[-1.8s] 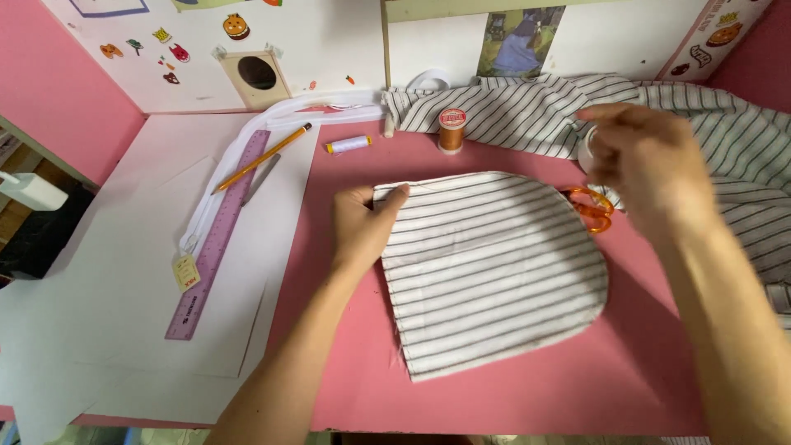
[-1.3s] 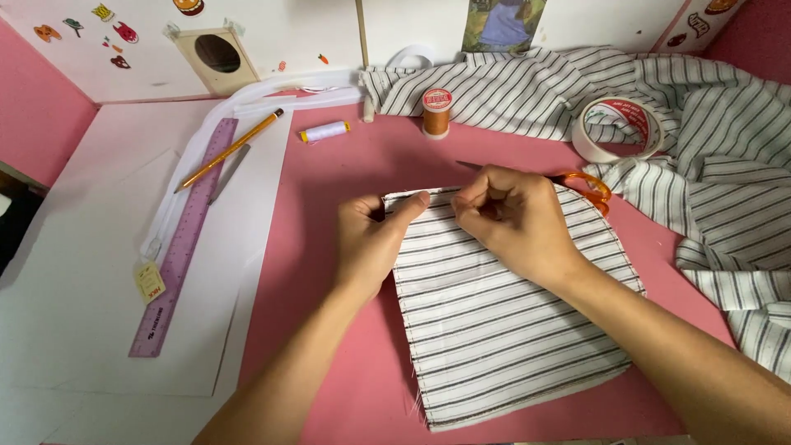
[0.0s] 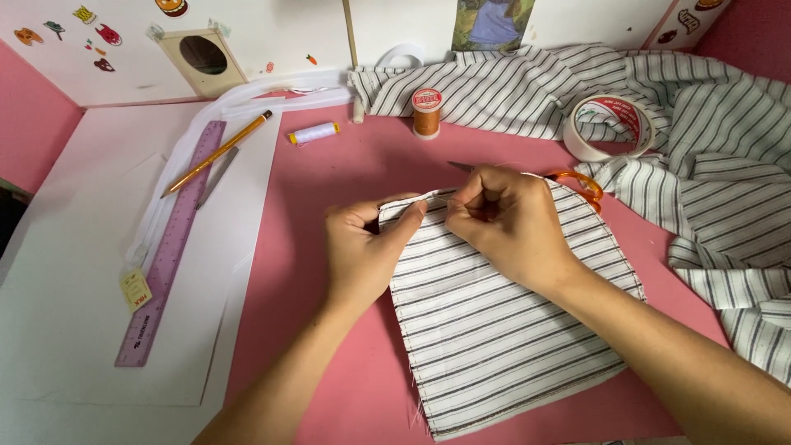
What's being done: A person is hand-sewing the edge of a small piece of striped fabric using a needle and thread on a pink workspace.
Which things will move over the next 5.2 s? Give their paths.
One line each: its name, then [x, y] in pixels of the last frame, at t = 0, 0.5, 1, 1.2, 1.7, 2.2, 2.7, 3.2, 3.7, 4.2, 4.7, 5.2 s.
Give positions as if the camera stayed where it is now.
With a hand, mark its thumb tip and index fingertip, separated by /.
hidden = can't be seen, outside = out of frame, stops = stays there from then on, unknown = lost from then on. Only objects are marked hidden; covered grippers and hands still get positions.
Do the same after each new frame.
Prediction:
rounded striped fabric piece: [507, 309] [510, 294] [502, 290] [507, 297] [504, 341] [488, 326] [467, 301] [478, 307] [485, 311] stops
sewing needle with thread: [439, 208] [429, 196] [429, 193] [448, 210] [565, 106] [727, 38] [762, 45] [437, 184] [432, 210] stops
left hand: [426, 206]/[423, 204] [417, 207]/[430, 199] [420, 216]/[440, 210] [434, 228]/[449, 216] [446, 226]/[450, 230] [427, 215]/[430, 209] [398, 195]/[400, 192] [404, 205]/[398, 225] [414, 202]/[405, 225] [411, 205]/[405, 225] [416, 205]/[411, 216] [415, 205]/[410, 216]
right hand: [450, 211]/[452, 210] [447, 197]/[443, 198] [489, 153]/[505, 151] [464, 197]/[463, 182] [567, 101]/[571, 113] [747, 32]/[726, 51] [782, 43]/[760, 65] [452, 189]/[444, 188] [446, 207]/[445, 215] stops

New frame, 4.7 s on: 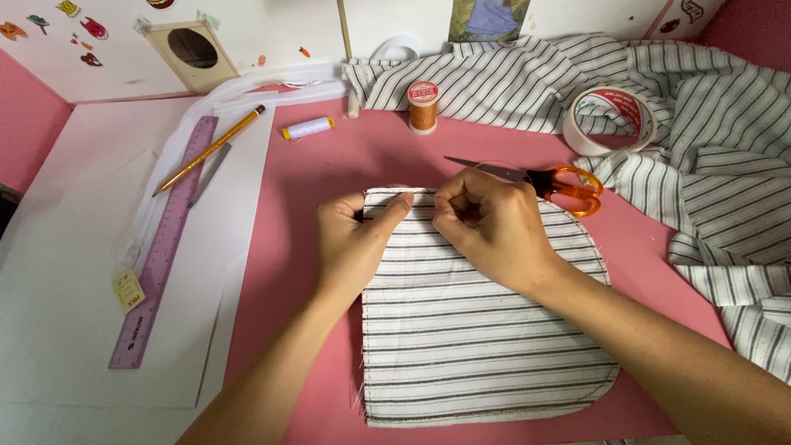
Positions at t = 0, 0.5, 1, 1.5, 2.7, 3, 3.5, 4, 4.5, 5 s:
rounded striped fabric piece: [482, 308] [483, 307] [485, 306] [489, 306] [489, 304] [488, 306] [497, 314] [510, 326] [492, 317] [495, 322]
left hand: [413, 201]/[408, 212] [411, 200]/[406, 212] [412, 203]/[405, 208] [413, 202]/[411, 199] [412, 222]/[428, 221] [413, 223]/[428, 223] [420, 221]/[438, 221] [431, 218]/[436, 212] [419, 206]/[427, 200] [421, 206]/[382, 239]
right hand: [444, 202]/[443, 210] [444, 203]/[443, 211] [443, 202]/[441, 210] [440, 202]/[437, 206] [462, 193]/[442, 204] [473, 193]/[451, 205] [475, 209]/[436, 210] [457, 199]/[422, 197] [462, 197]/[423, 200] [433, 213]/[424, 209]

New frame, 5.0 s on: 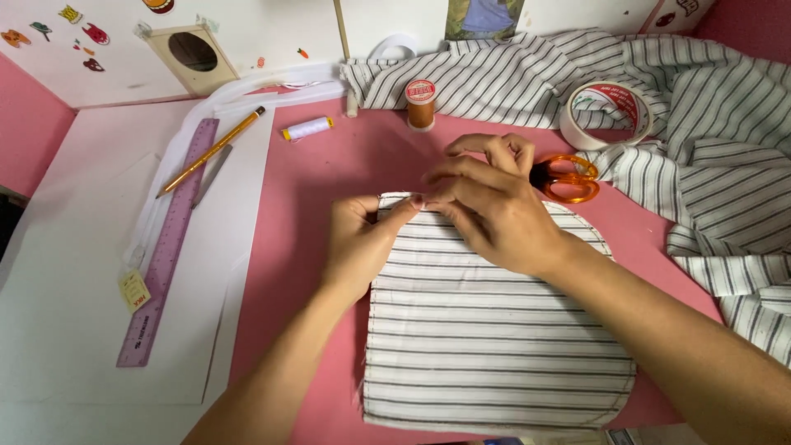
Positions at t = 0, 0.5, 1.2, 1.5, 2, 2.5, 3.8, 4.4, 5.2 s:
rounded striped fabric piece: [494, 313] [477, 282] [476, 285] [494, 297] [490, 302] [491, 303] [479, 281] [483, 287] [494, 334]
sewing needle with thread: [424, 205] [608, 50] [593, 50] [417, 194] [424, 202] [423, 203] [415, 185] [418, 191] [513, 128]
left hand: [419, 201]/[381, 234] [389, 180]/[345, 215] [384, 184]/[344, 219] [407, 195]/[395, 227] [408, 194]/[396, 227] [406, 196]/[400, 223] [396, 208]/[424, 195] [401, 190]/[405, 186] [432, 225]/[440, 215]
right hand: [430, 207]/[421, 203] [611, 48]/[612, 69] [605, 88]/[592, 55] [426, 199]/[425, 204] [435, 203]/[434, 207] [435, 203]/[435, 210] [431, 198]/[419, 207] [546, 102]/[526, 75] [515, 123]/[516, 120]

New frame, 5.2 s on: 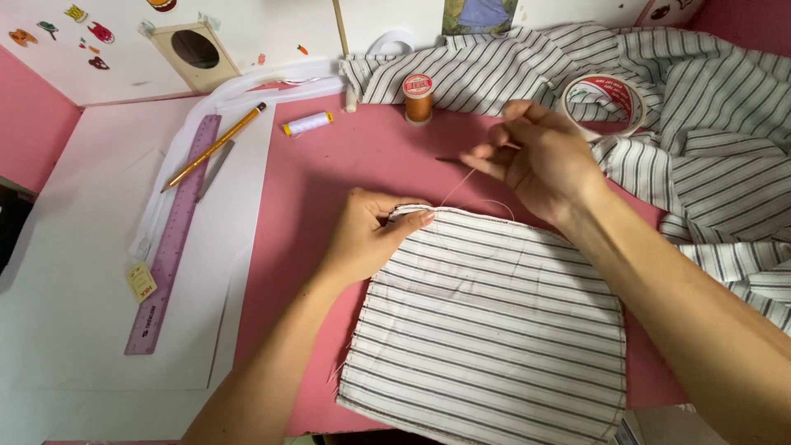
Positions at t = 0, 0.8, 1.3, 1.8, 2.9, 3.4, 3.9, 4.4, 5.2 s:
rounded striped fabric piece: [488, 321] [437, 340] [442, 317] [474, 304] [477, 302] [477, 300] [478, 293] stops
sewing needle with thread: [507, 121] [681, 31] [568, 60] [425, 193] [422, 191] [421, 189] stops
left hand: [429, 216]/[436, 206] [411, 236]/[356, 238] [407, 208]/[349, 220] [405, 197]/[393, 220] [405, 193]/[402, 211] [404, 194]/[392, 222] [406, 193]/[395, 219] [407, 195]/[403, 209] [408, 193]/[401, 210]
right hand: [508, 116]/[509, 113] [693, 62]/[683, 42] [566, 86]/[568, 66] [436, 199]/[436, 196] [435, 195]/[436, 199] [433, 194]/[434, 198] [437, 186]/[426, 191] [434, 184]/[422, 192] [436, 183]/[418, 186]

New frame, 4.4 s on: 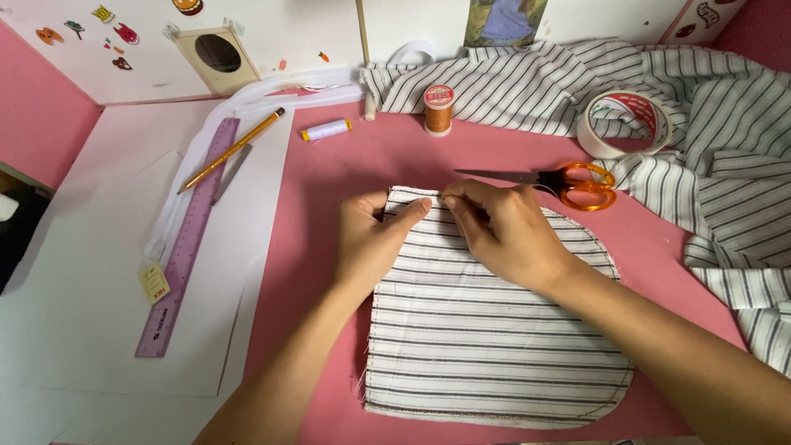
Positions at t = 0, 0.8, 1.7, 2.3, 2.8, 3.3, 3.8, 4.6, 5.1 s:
rounded striped fabric piece: [496, 308] [493, 307] [493, 305] [500, 305] [487, 285] [497, 291] [497, 294] [494, 296] [498, 303]
sewing needle with thread: [440, 197] [439, 196] [437, 195] [445, 199] [432, 185] [452, 197] [449, 202] [445, 205] [451, 209]
left hand: [423, 205]/[419, 219] [425, 204]/[417, 221] [425, 204]/[415, 223] [430, 211]/[454, 199] [398, 204]/[433, 189] [421, 214]/[442, 219] [426, 218]/[443, 221] [422, 220]/[443, 223] [416, 220]/[445, 219]
right hand: [453, 197]/[441, 205] [456, 195]/[437, 198] [452, 197]/[436, 197] [458, 192]/[462, 179] [467, 193]/[452, 163] [472, 195]/[452, 201] [484, 197]/[461, 198] [491, 205]/[457, 199] [490, 208]/[449, 207]

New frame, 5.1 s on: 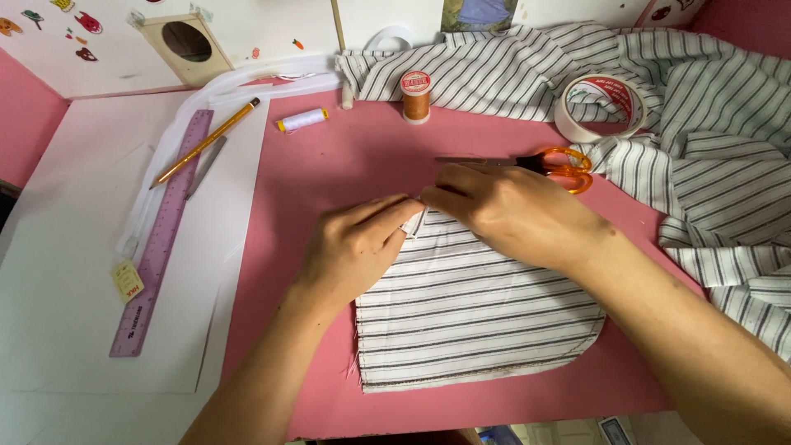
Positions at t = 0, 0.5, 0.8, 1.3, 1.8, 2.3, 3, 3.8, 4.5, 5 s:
rounded striped fabric piece: [477, 289] [496, 312] [486, 323] [474, 323] [484, 310] [474, 281] [451, 262] [489, 297] stops
sewing needle with thread: [428, 197] [434, 201] [442, 193] [423, 215] [415, 198] [509, 96] [605, 55] [418, 188] stops
left hand: [394, 209]/[422, 207] [421, 208]/[427, 206] [424, 204]/[378, 244] [416, 201]/[384, 240] [410, 192]/[370, 228] [384, 179]/[343, 214] [354, 171]/[312, 206] [405, 189]/[392, 218] [405, 195]/[405, 214] [403, 195]/[401, 216]
right hand: [467, 195]/[427, 195] [438, 201]/[434, 205] [448, 180]/[438, 152] [444, 188]/[442, 167] [422, 196]/[417, 192] [511, 100]/[511, 115] [613, 61]/[604, 60] [432, 197]/[429, 197] [436, 195]/[432, 196] [438, 194]/[435, 197]

